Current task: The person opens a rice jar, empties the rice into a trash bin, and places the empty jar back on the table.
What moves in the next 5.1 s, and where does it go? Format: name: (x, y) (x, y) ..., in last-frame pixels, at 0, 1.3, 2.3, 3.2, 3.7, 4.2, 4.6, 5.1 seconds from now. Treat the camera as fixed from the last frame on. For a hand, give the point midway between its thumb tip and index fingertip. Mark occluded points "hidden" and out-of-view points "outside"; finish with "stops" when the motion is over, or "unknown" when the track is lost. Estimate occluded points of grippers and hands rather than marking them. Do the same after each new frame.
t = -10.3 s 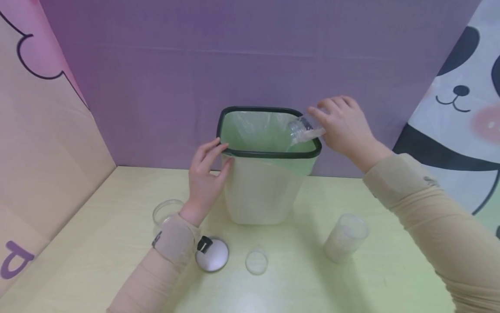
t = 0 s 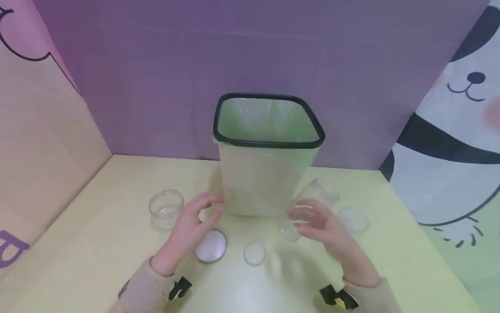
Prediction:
slim clear plastic jar: (308, 209) (285, 234) stops
left hand: (224, 204) (224, 215) (226, 217) (224, 215) (224, 215) (223, 213) (225, 219) (226, 225)
right hand: (296, 216) (285, 238) (284, 236) (308, 226) (366, 211) (370, 221) (345, 235) (345, 226)

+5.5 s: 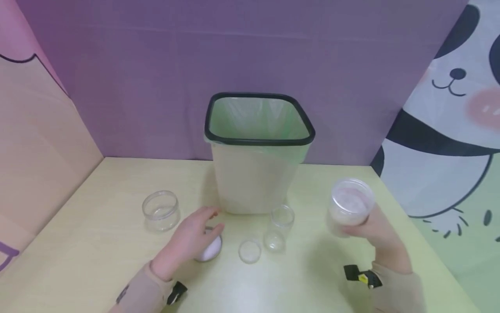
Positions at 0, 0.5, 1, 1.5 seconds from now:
wide lidded rice jar: (349, 207) (308, 209) (274, 232) (251, 245)
left hand: (223, 217) (224, 213) (228, 213) (244, 232)
right hand: (341, 210) (305, 216) (274, 237) (257, 253)

